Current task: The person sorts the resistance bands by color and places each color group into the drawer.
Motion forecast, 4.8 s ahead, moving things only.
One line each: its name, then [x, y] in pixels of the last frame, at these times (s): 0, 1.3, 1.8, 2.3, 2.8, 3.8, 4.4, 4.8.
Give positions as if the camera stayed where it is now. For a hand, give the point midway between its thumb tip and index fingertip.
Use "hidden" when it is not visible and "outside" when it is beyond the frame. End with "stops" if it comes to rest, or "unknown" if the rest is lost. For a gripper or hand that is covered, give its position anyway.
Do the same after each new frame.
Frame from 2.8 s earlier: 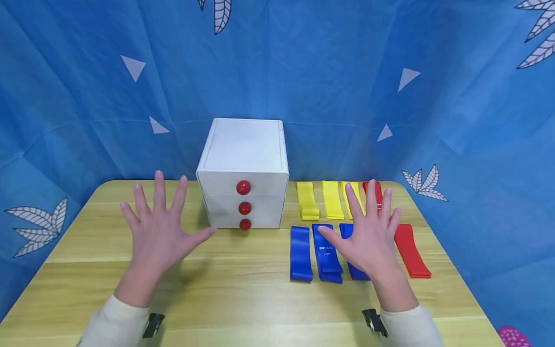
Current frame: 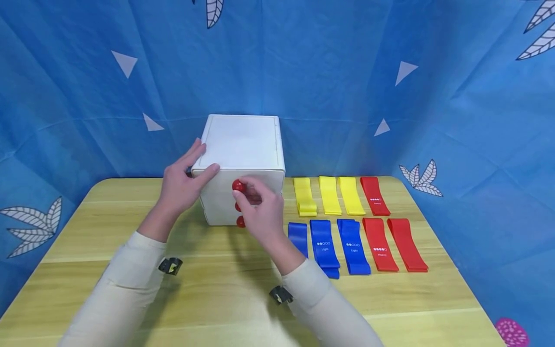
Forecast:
white drawer with red knob: [238, 181] [237, 200] [237, 206] [238, 214] [236, 220] stops
right hand: [238, 185] [238, 211] [237, 223] [238, 238] [237, 251] [280, 263] [300, 234] [300, 223]

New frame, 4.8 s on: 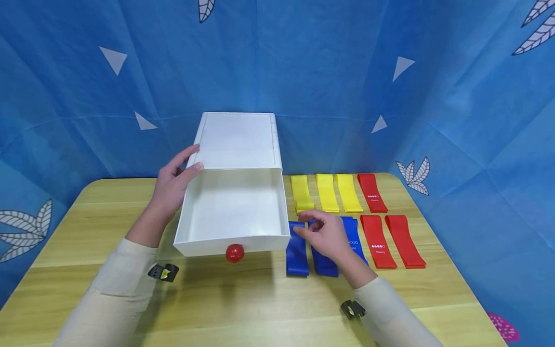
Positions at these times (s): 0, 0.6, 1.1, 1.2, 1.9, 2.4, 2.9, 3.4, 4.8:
blue resistance band: [297, 250] [297, 250] [296, 250] [297, 250] [297, 250] [295, 251] [295, 247] [301, 223] [288, 164]
right hand: [298, 222] [294, 219] [296, 222] [296, 223] [297, 226] [299, 226] [304, 223] [312, 211] [314, 139]

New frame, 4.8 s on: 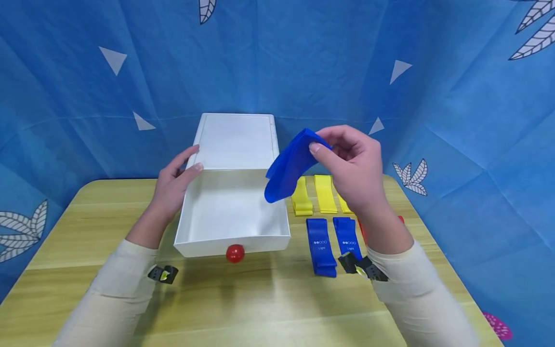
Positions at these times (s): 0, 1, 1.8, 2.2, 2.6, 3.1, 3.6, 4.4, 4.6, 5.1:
blue resistance band: [290, 166] [206, 212] [223, 218] [230, 219] [236, 217] [239, 212] stops
right hand: [315, 141] [219, 193] [234, 195] [242, 195] [253, 190] [280, 180] [309, 183] [319, 201] [320, 205] [319, 213]

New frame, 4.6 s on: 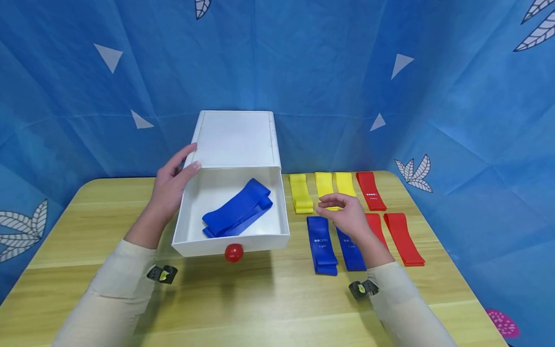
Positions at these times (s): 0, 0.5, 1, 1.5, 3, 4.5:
blue resistance band: [322, 246] [322, 246] [321, 245] [321, 247] [325, 216] [302, 147]
right hand: [320, 203] [320, 211] [321, 217] [322, 221] [333, 200] [328, 125]

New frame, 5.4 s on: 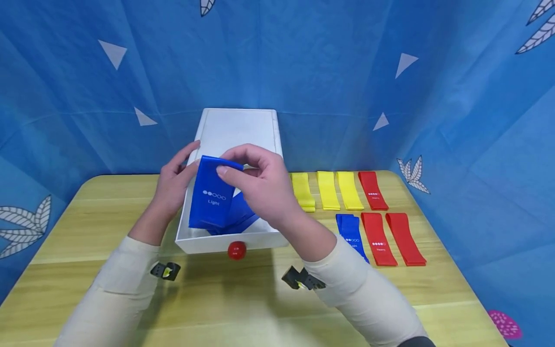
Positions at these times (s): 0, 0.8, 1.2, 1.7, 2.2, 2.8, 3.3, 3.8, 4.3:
blue resistance band: [214, 193] [243, 203] [245, 204] [248, 205] stops
right hand: [225, 163] [249, 175] [258, 177] [270, 177] [291, 173] [321, 181] [342, 194] [351, 208] [354, 218]

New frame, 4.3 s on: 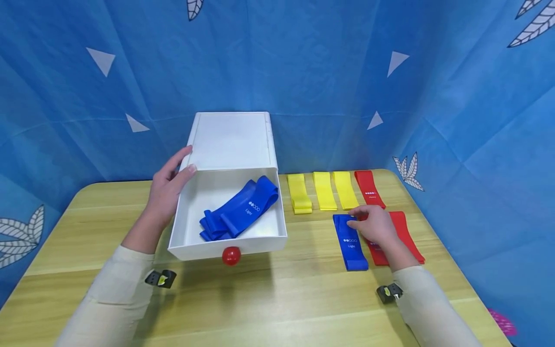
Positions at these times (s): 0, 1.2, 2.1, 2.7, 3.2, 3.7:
blue resistance band: [349, 243] [349, 242] [350, 237] [341, 214] [332, 192] [314, 165]
right hand: [351, 218] [346, 218] [353, 214] [350, 197] [348, 172] [337, 140]

